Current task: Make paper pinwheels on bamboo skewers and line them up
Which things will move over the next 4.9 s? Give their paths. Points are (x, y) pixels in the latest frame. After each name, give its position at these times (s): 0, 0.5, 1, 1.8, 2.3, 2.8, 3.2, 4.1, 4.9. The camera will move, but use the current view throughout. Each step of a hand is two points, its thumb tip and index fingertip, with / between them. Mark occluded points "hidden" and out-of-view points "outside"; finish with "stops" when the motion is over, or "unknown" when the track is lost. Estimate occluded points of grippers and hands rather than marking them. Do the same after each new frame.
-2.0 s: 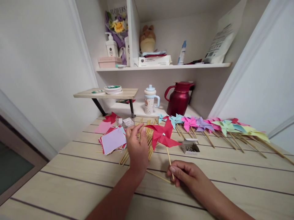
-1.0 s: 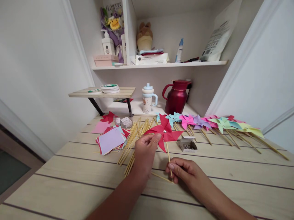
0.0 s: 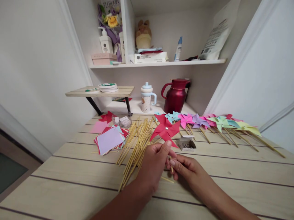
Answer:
red paper pinwheel on a bamboo skewer: (166, 129) (170, 125) (169, 125) (179, 120) (179, 122) (174, 125) (158, 124) (172, 113) (235, 113)
left hand: (171, 140)/(176, 159) (157, 137)/(148, 127) (155, 137)/(155, 139) (162, 142)/(162, 149) (176, 146)/(178, 147) (178, 148)/(179, 155) (170, 143)/(168, 152) (174, 148)/(176, 146) (175, 152)/(176, 157)
right hand: (168, 160)/(169, 171) (172, 155)/(171, 168) (171, 156)/(171, 170) (177, 151)/(176, 164) (177, 152)/(176, 166) (174, 155)/(174, 169) (175, 153)/(171, 156) (179, 147)/(183, 152) (244, 141)/(246, 146)

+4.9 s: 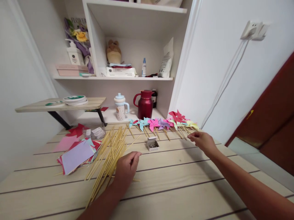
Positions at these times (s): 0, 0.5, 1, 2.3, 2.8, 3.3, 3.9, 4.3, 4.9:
red paper pinwheel on a bamboo skewer: (178, 117) (171, 121) (167, 124) stops
left hand: (140, 154)/(142, 159) (140, 154)/(143, 161) (140, 154)/(142, 163) (136, 159)/(141, 155) (139, 160)/(144, 157) (135, 158)/(141, 149) (87, 165)/(91, 155) (86, 167)/(92, 154) (84, 159)/(86, 148)
right hand: (188, 136)/(190, 140) (184, 137)/(186, 136) (179, 136)/(182, 137) (134, 152)/(132, 153) unknown

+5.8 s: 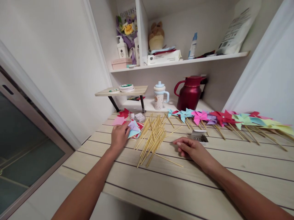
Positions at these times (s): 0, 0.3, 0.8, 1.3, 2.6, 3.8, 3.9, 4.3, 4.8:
lavender paper square with diagonal slits: (132, 126) (133, 117) (182, 124) (186, 136) (189, 132) (177, 131) (179, 131) (179, 133) (178, 134)
left hand: (130, 128)/(131, 122) (128, 113)/(127, 107) (173, 125)/(175, 119) (183, 150)/(194, 151) (171, 129)/(184, 136) (176, 135)/(179, 134) (175, 132)/(180, 132) (169, 127)/(175, 128) (175, 134)/(176, 132)
right hand: (175, 142)/(173, 145) (174, 144)/(171, 146) (192, 129)/(179, 132) (190, 130)/(187, 127) (196, 129)/(199, 124) (185, 134)/(188, 125) (187, 133)/(191, 123) (187, 136)/(189, 124) (186, 137)/(188, 123)

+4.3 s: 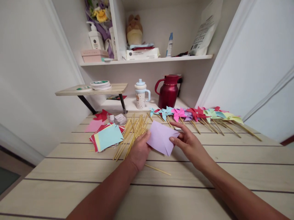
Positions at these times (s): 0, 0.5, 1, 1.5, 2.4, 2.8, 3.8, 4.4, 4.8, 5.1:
lavender paper square with diagonal slits: (162, 137) (161, 138) (157, 136) (156, 138) (161, 139) (161, 137) (163, 137) (165, 138) (165, 144) (172, 139)
left hand: (151, 130)/(157, 130) (158, 137)/(159, 134) (155, 136)/(155, 132) (155, 135)/(155, 132) (160, 139)/(162, 137) (161, 139)/(162, 137) (164, 142)/(163, 141) (160, 143)/(160, 148) (160, 143)/(165, 144) (161, 141)/(164, 135)
right hand: (170, 137)/(170, 124) (169, 139)/(170, 123) (167, 143)/(163, 133) (165, 148)/(159, 143) (162, 147)/(162, 150) (165, 143)/(167, 146) (166, 143)/(168, 145) (169, 140)/(170, 124) (171, 141)/(167, 137) (170, 140)/(169, 137)

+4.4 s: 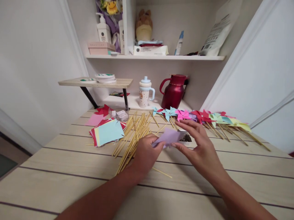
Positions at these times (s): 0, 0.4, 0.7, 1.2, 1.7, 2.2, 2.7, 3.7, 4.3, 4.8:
lavender paper square with diagonal slits: (169, 137) (168, 144) (177, 139) (181, 133) (180, 132) (180, 133) (175, 136) (174, 140) stops
left hand: (163, 142)/(162, 148) (163, 143)/(168, 144) (164, 140)/(168, 134) (155, 129)/(163, 132) (160, 133)/(155, 129) (164, 137)/(156, 128) unknown
right hand: (174, 140)/(176, 123) (175, 141)/(172, 137) (174, 140)/(174, 137) (181, 133)/(177, 129) (180, 133)/(176, 129) (179, 134)/(176, 130) (175, 138)/(171, 133) (172, 140)/(169, 135) (171, 139)/(170, 138) (172, 138)/(170, 137)

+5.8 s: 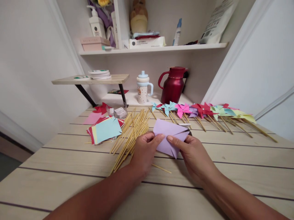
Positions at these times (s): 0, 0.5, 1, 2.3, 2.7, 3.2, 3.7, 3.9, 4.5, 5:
lavender paper square with diagonal slits: (170, 136) (171, 136) (165, 137) (158, 134) (159, 135) (163, 133) (166, 132) (166, 133) stops
left hand: (166, 136)/(165, 140) (167, 135)/(166, 140) (161, 133)/(160, 137) (154, 130)/(155, 131) (156, 131)/(156, 132) (160, 133)/(159, 136) (164, 135)/(163, 140) (166, 135)/(165, 140) (167, 136)/(166, 140) (167, 137)/(166, 140)
right hand: (167, 136)/(166, 134) (169, 134)/(167, 132) (169, 133)/(167, 130) (168, 138)/(162, 136) (165, 144)/(161, 139) (163, 147)/(162, 145) (163, 143)/(169, 150) (165, 142)/(171, 149) stops

